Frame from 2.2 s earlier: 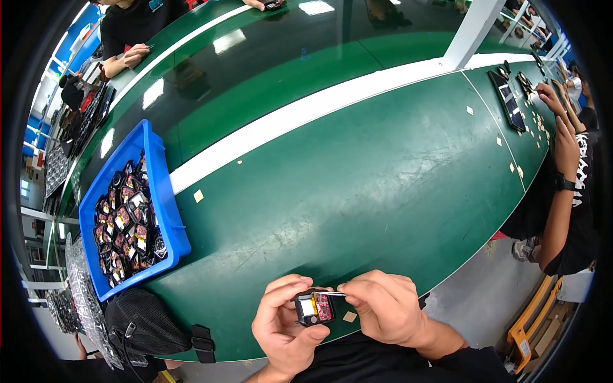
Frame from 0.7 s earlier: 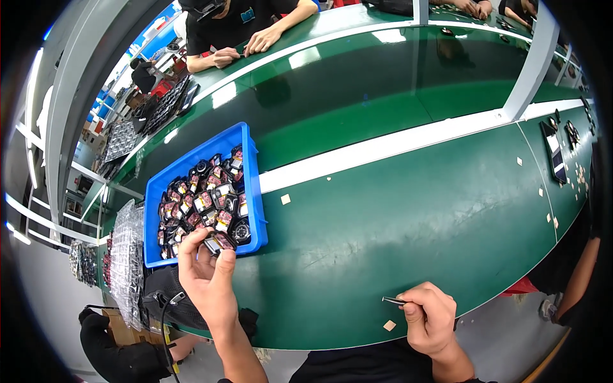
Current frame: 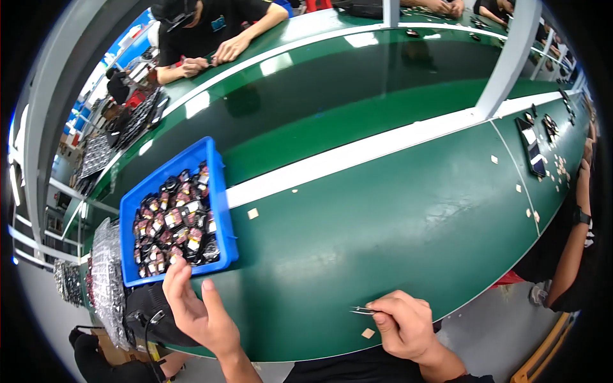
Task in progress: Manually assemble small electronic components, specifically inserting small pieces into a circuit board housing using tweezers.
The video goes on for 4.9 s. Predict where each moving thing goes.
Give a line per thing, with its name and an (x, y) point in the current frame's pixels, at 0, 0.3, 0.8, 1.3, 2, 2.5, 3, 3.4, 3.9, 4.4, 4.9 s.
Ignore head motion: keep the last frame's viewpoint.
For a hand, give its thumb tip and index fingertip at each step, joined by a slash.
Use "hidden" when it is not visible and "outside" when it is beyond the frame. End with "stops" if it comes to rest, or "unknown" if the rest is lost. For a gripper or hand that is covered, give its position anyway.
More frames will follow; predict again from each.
metal tweezers: (368, 311) (360, 320) (340, 330) (342, 330) hidden hidden hidden hidden hidden (359, 315) hidden
black circuit board housing: hidden hidden hidden hidden hidden hidden hidden hidden (546, 183) (546, 183) (517, 218)
left hand: (209, 284)/(189, 267) (340, 336)/(332, 314) (343, 332)/(335, 320) (342, 332)/(332, 324) (342, 332)/(331, 321) (332, 325)/(321, 318) (333, 325)/(319, 317) (335, 326)/(321, 315) (334, 326)/(320, 313) (336, 327)/(326, 307) (343, 328)/(336, 309)
right hand: (370, 311)/(372, 306) (366, 319)/(365, 310) (355, 333)/(359, 323) (354, 332)/(358, 324) (353, 332)/(356, 324) (350, 334)/(354, 321) (350, 333)/(352, 322) (349, 332)/(352, 320) (349, 333)/(352, 320) (362, 321)/(362, 298) (512, 227)/(520, 209)

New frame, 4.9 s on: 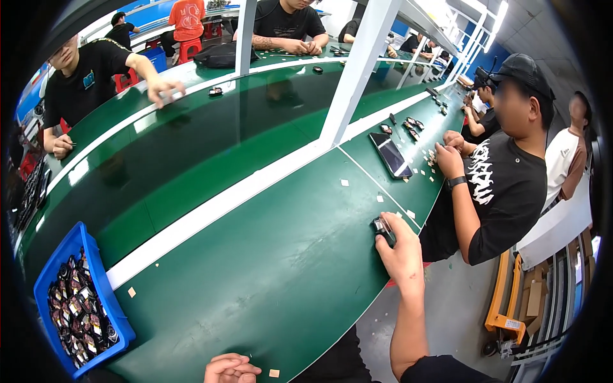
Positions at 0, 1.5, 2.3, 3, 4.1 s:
black circuit board housing: (381, 228) (228, 366) (212, 361) (216, 364) (194, 368)
left hand: (250, 374)/(235, 359) outside/(229, 357) (241, 382)/(218, 352) outside/(219, 354) (225, 378)/(204, 353)
right hand: (384, 234)/(388, 216) (262, 371)/(248, 359) (268, 356)/(248, 351) (269, 358)/(253, 353) (266, 353)/(253, 351)

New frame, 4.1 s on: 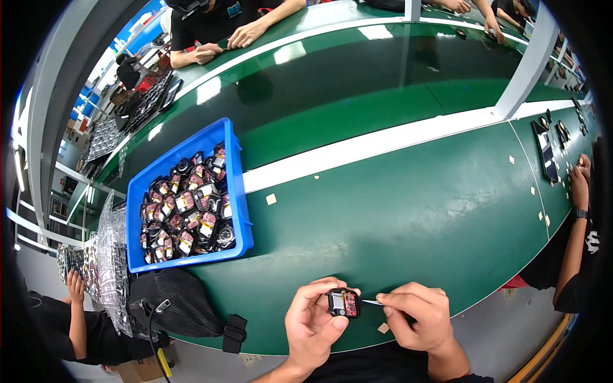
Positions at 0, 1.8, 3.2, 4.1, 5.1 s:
left hand: (344, 319)/(330, 284) (338, 313)/(328, 301) (338, 315)/(332, 307) stops
right hand: (390, 304)/(382, 298) (374, 317)/(373, 303) unknown

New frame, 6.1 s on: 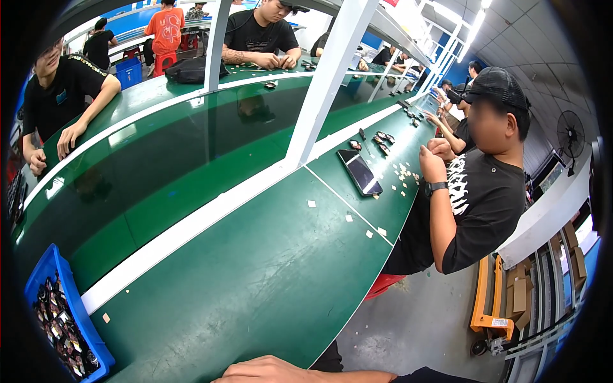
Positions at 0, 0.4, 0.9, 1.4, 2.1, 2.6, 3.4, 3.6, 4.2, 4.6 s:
metal tweezers: hidden hidden hidden hidden hidden outside (229, 379) (227, 376) (237, 371) (241, 364)
right hand: outside outside outside outside/(222, 380) outside/(223, 376) outside/(223, 381) (236, 382)/(219, 373) (238, 380)/(222, 371) (241, 372)/(227, 363) (241, 365)/(228, 359)

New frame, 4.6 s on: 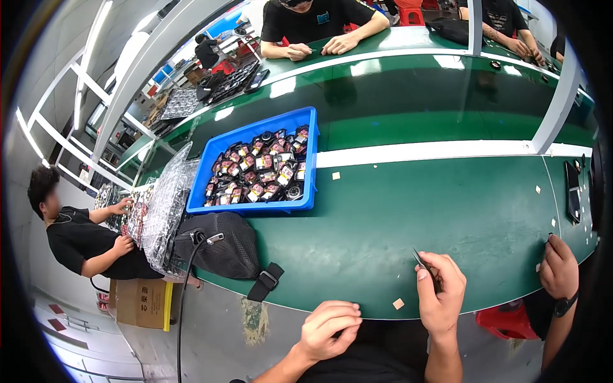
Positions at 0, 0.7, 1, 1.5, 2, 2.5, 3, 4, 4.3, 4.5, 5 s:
metal tweezers: (426, 269) (484, 277) (463, 299) (410, 342) (436, 285) (398, 275) stops
black circuit board housing: hidden (536, 243) (537, 256) (404, 303) (375, 267) (379, 261) stops
left hand: (357, 319)/(356, 317) (375, 323)/(375, 315) (371, 308)/(371, 300) (388, 298)/(413, 314) (367, 288)/(389, 271) (379, 289)/(375, 257) (381, 292)/(375, 257) stops
right hand: (423, 271)/(422, 257) (481, 274)/(491, 264) (527, 264)/(538, 268) (405, 327)/(396, 299) (409, 287)/(424, 271) (401, 283)/(404, 267) (402, 284)/(404, 272) stops

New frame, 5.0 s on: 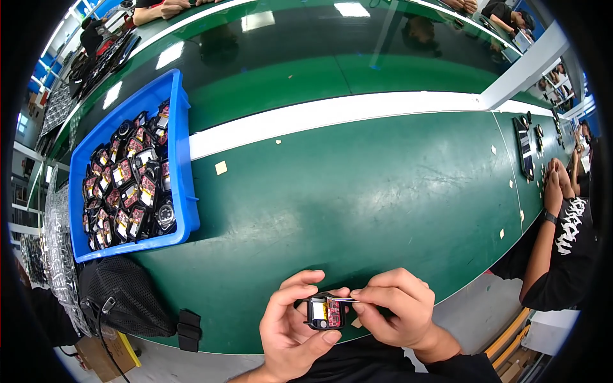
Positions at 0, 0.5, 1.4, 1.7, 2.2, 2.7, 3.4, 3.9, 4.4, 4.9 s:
metal tweezers: (349, 300) (349, 299) (360, 294) (353, 294) (340, 295) (337, 294) (333, 296) (327, 294) (331, 304) (471, 248)
black circuit board housing: (326, 312) (329, 313) (248, 329) (123, 244) hidden hidden hidden hidden hidden hidden
left hand: (340, 336)/(311, 283) (342, 338)/(314, 284) (276, 344)/(213, 307) (143, 255)/(118, 251) (309, 323)/(291, 296) (343, 325)/(339, 298) (338, 319)/(328, 286) (332, 318)/(314, 281) (327, 320)/(327, 290) (321, 329)/(326, 306)
right hand: (353, 301)/(357, 294) (357, 300)/(359, 291) (359, 296)/(359, 287) (357, 296)/(355, 288) (346, 300)/(345, 289) (346, 298)/(346, 286) (340, 305)/(342, 293) (337, 303)/(343, 285) (335, 314)/(338, 297) (458, 244)/(470, 234)

